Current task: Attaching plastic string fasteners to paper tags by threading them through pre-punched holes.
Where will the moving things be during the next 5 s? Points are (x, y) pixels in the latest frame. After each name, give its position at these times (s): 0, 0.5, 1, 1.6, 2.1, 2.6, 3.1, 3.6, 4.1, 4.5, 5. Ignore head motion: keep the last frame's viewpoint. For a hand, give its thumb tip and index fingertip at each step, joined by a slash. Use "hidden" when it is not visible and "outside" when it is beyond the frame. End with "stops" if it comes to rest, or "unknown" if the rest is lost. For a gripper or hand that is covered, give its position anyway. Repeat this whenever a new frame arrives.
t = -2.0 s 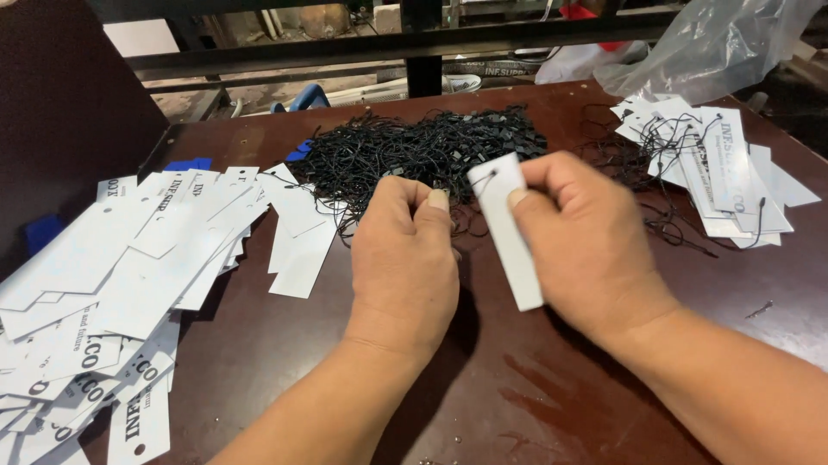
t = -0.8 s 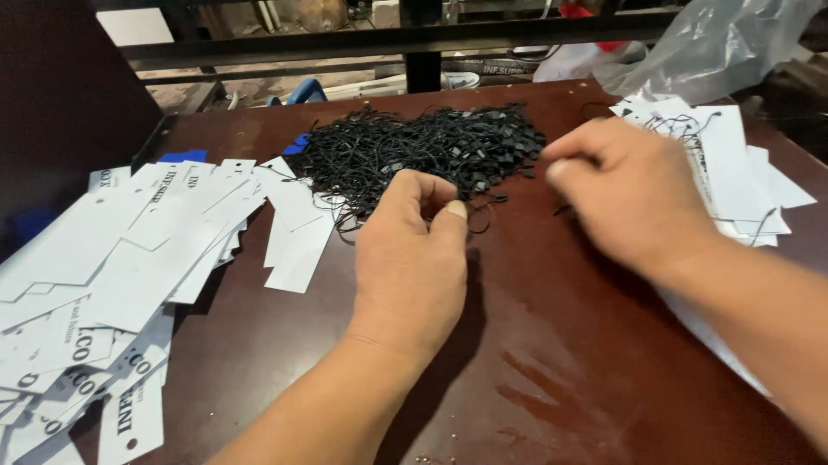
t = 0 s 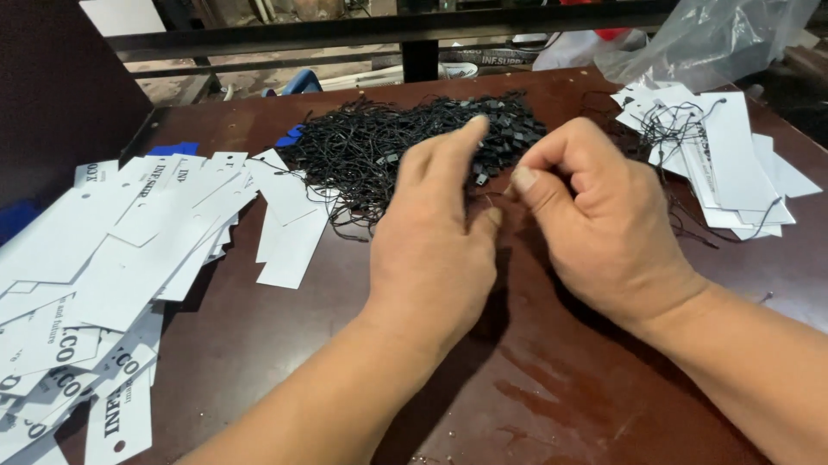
white paper tag: hidden hidden hidden hidden (4, 265) (156, 149) (399, 207) (461, 233) (514, 263) (517, 262) (656, 149)
black string fastener: (505, 191) (539, 172) (571, 153) (448, 231) (454, 232) (453, 230) (485, 220) (487, 214) (482, 198) (471, 197) (636, 103)
left hand: (483, 217)/(480, 123) (454, 152)/(458, 161) (405, 170)/(419, 162) (438, 213)/(446, 182) (197, 193)/(130, 173) (123, 170)/(145, 150) (383, 230)/(411, 186) (463, 251)/(493, 184) (471, 196)/(475, 205) (458, 191)/(456, 212) (454, 201)/(450, 222)
right hand: (525, 172)/(529, 182) (763, 4)/(740, 16) (581, 155)/(573, 132) (452, 232)/(452, 233) (462, 226)/(468, 244) (463, 224)/(469, 242) (494, 196)/(494, 208) (495, 189)/(496, 211) (478, 196)/(478, 213) (478, 206)/(472, 224) (658, 109)/(653, 115)

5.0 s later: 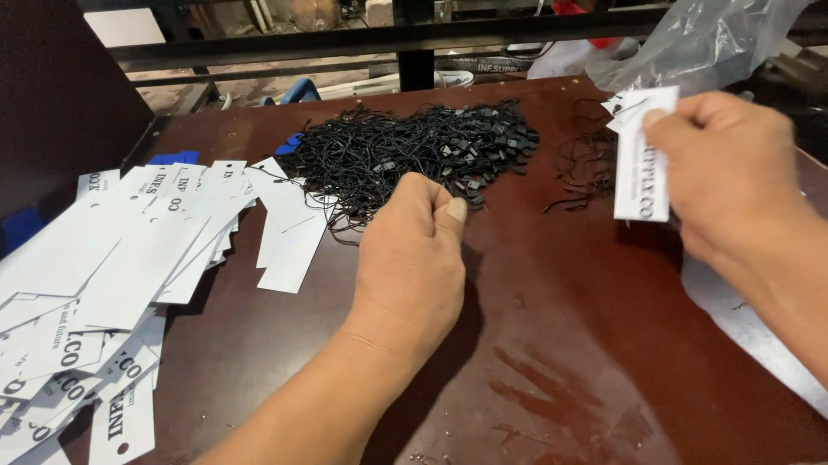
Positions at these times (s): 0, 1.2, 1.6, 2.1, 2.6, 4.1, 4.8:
white paper tag: (644, 155) (701, 169) stops
black string fastener: (624, 111) (639, 131) (639, 131) (639, 131) (639, 131) hidden hidden
black string fastener: hidden hidden hidden hidden (471, 211) (548, 158) (451, 225)
left hand: (451, 206)/(447, 227) (382, 192)/(387, 186) (399, 198)/(407, 198) (400, 199)/(408, 204) (402, 201)/(410, 209) (387, 180)/(400, 173) (454, 175)/(428, 199)
right hand: (646, 116)/(641, 122) (487, 193)/(476, 193) (488, 190)/(493, 199) (494, 195)/(472, 193) (479, 204)/(480, 206) (551, 158)/(537, 139) (445, 202)/(441, 185)

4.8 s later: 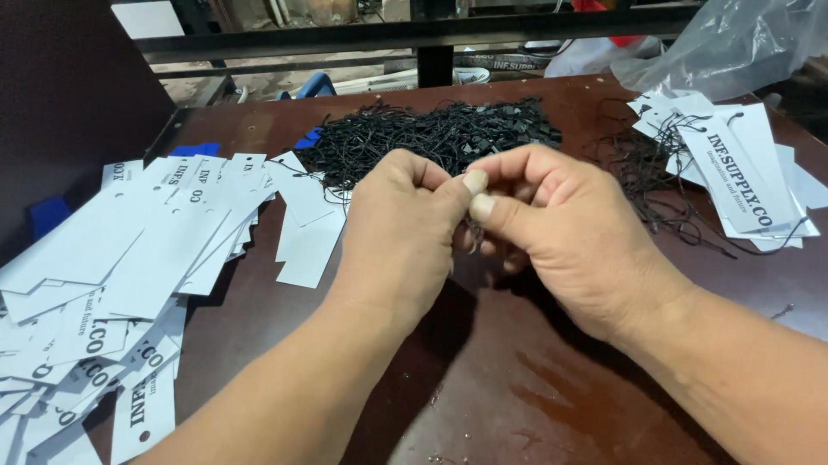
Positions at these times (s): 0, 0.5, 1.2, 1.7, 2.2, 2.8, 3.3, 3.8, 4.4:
white paper tag: hidden hidden hidden (183, 243) (406, 224) (470, 239) (484, 255) (569, 245) (553, 257)
black string fastener: (474, 226) (470, 224) (525, 215) (524, 223) (519, 221) (527, 219) (515, 221) (500, 206) (501, 211)
left hand: (478, 175)/(451, 199) (462, 190)/(464, 190) (251, 191)/(214, 176) (209, 202)/(181, 208) (405, 204)/(406, 173) (461, 215)/(470, 182) (503, 230)/(513, 200) (497, 203)/(493, 217) (485, 203)/(486, 217)
right hand: (468, 202)/(464, 185) (468, 207)/(474, 215) (537, 166)/(535, 185) (534, 176)/(532, 195) (530, 184)/(523, 198) (537, 176)/(534, 185) (517, 192)/(516, 208) (498, 203)/(500, 213) (512, 215)/(495, 215)

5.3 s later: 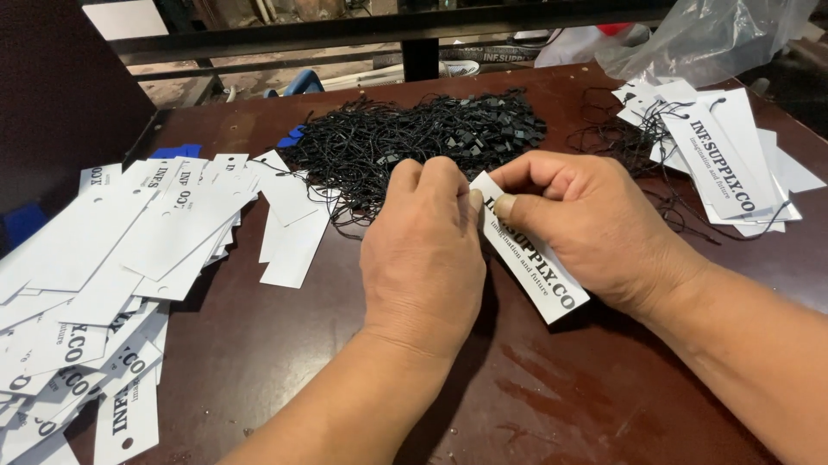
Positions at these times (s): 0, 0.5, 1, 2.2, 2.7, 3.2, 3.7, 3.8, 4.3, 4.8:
white paper tag: (528, 248) (517, 218) (671, 140) (700, 174) stops
black string fastener: (479, 203) (473, 181) (640, 100) (649, 126) (649, 126) hidden hidden hidden hidden hidden
black string fastener: hidden hidden hidden hidden hidden hidden hidden hidden (477, 219) (507, 181)
left hand: (471, 191)/(455, 205) (442, 192)/(438, 213) (451, 216)/(452, 238) (426, 207)/(430, 184) (432, 209)/(443, 196) (444, 216)/(455, 210) (444, 216)/(454, 205) (443, 218)/(454, 206) (447, 215)/(452, 204) (482, 182)/(482, 189)
right hand: (492, 206)/(473, 201) (516, 180)/(495, 170) (672, 100)/(669, 87) (501, 199)/(488, 198) (486, 206)/(477, 203) (482, 210)/(487, 214) (514, 181)/(507, 191) (535, 184)/(499, 164) (489, 216)/(512, 221) (527, 171)/(533, 184)

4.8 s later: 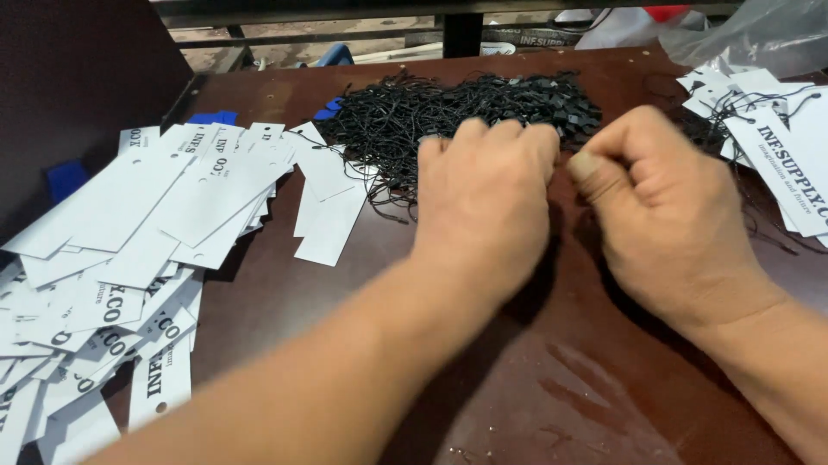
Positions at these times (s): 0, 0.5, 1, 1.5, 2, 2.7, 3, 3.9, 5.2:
white paper tag: hidden hidden hidden hidden hidden hidden hidden (217, 172) (497, 220)
black string fastener: (564, 168) (647, 146) (607, 148) (516, 205) (512, 218) (516, 219) (518, 218) (523, 217) (523, 208)
left hand: (537, 167)/(536, 175) (448, 75)/(455, 76) (426, 115)/(426, 133) (514, 148)/(500, 215) (279, 185)/(206, 168) (362, 221)/(329, 227) (291, 222)/(248, 218) (204, 158)/(189, 169) (484, 210)/(511, 174)
right hand: (588, 159)/(592, 173) (659, 124)/(660, 145) (616, 145)/(607, 159) (508, 188)/(510, 182) (522, 179)/(524, 200) (523, 179)/(525, 200) (523, 177)/(528, 198) (528, 175)/(531, 198) (529, 178)/(524, 195)

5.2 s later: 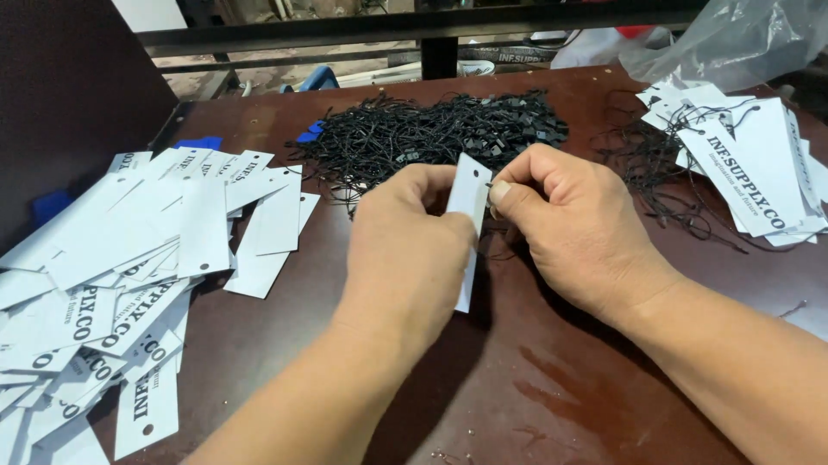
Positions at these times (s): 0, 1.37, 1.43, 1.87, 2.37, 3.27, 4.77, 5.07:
white paper tag: (466, 232) (522, 224) (540, 202) (702, 150) (761, 164) stops
black string fastener: (492, 220) (485, 189) (507, 164) (676, 106) (690, 108) (718, 113) stops
black string fastener: hidden hidden hidden hidden hidden (495, 192) (593, 168) (487, 216)
left hand: (459, 223)/(484, 187) (437, 204)/(442, 224) (427, 200)/(433, 221) (453, 223)/(453, 246) (441, 214)/(446, 201) (456, 215)/(456, 201) (409, 140)/(414, 149) (465, 196)/(472, 180)
right hand: (501, 191)/(497, 207) (524, 170)/(512, 185) (554, 150)/(541, 165) (715, 84)/(719, 87) (692, 90)/(674, 73) (510, 173)/(518, 187) (615, 141)/(615, 131) (515, 185)/(510, 179)

